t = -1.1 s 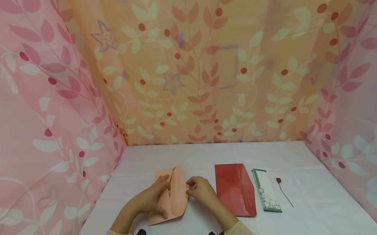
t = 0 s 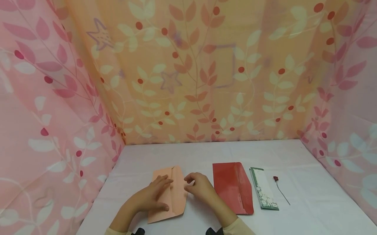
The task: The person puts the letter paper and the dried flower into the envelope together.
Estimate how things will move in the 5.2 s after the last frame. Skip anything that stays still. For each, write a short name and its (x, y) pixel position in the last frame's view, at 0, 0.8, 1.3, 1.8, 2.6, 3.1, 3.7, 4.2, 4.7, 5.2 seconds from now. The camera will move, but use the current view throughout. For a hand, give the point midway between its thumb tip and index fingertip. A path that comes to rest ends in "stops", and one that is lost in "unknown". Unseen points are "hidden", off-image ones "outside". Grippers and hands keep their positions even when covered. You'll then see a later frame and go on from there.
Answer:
left hand: (169, 195) (183, 191) (201, 195) (215, 197) (233, 194) (240, 195) (242, 196) (241, 198) (238, 194) (235, 194)
right hand: (184, 185) (197, 183) (213, 184) (229, 185) (244, 187) (246, 193) stops

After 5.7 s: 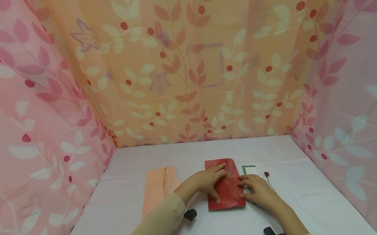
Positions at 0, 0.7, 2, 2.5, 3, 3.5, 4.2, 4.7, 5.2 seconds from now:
green-bordered folded letter paper: (251, 172) (251, 172) (250, 181) (250, 180) (251, 182) (250, 184) (252, 181) (249, 172) (241, 176)
right hand: (238, 192) (245, 182) (258, 190) (259, 189) (261, 185) (260, 186) (261, 181) (260, 173) (251, 176)

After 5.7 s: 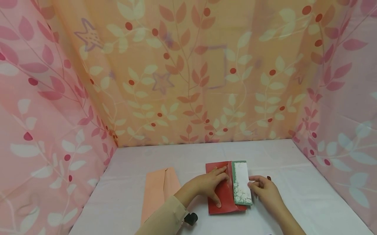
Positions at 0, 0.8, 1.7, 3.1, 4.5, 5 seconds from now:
green-bordered folded letter paper: (242, 183) (238, 185) (237, 186) (232, 188) hidden hidden
right hand: (248, 182) (245, 183) (243, 184) (233, 187) (230, 188) (232, 186)

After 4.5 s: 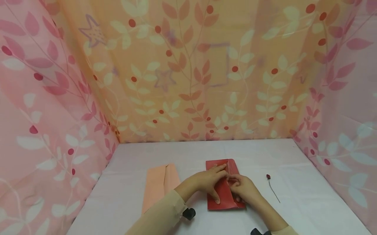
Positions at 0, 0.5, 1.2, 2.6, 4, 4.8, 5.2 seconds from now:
right hand: (229, 185) (232, 183) (251, 177) (269, 180) (270, 185) (270, 185) (266, 181)

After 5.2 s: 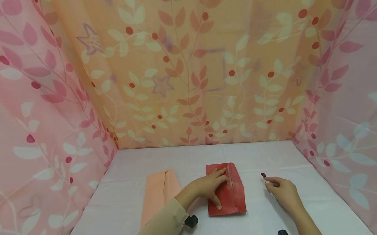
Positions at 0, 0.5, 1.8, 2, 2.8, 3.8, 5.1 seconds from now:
dried red flower: (267, 185) (262, 183) (242, 185) (239, 185) (231, 187) (230, 187) hidden
right hand: (266, 183) (261, 179) (241, 182) (237, 182) (229, 183) (225, 187) (225, 190)

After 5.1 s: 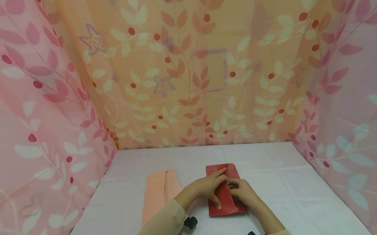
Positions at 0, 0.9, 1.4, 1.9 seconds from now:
right hand: (225, 190) (231, 188) (237, 188) (238, 190)

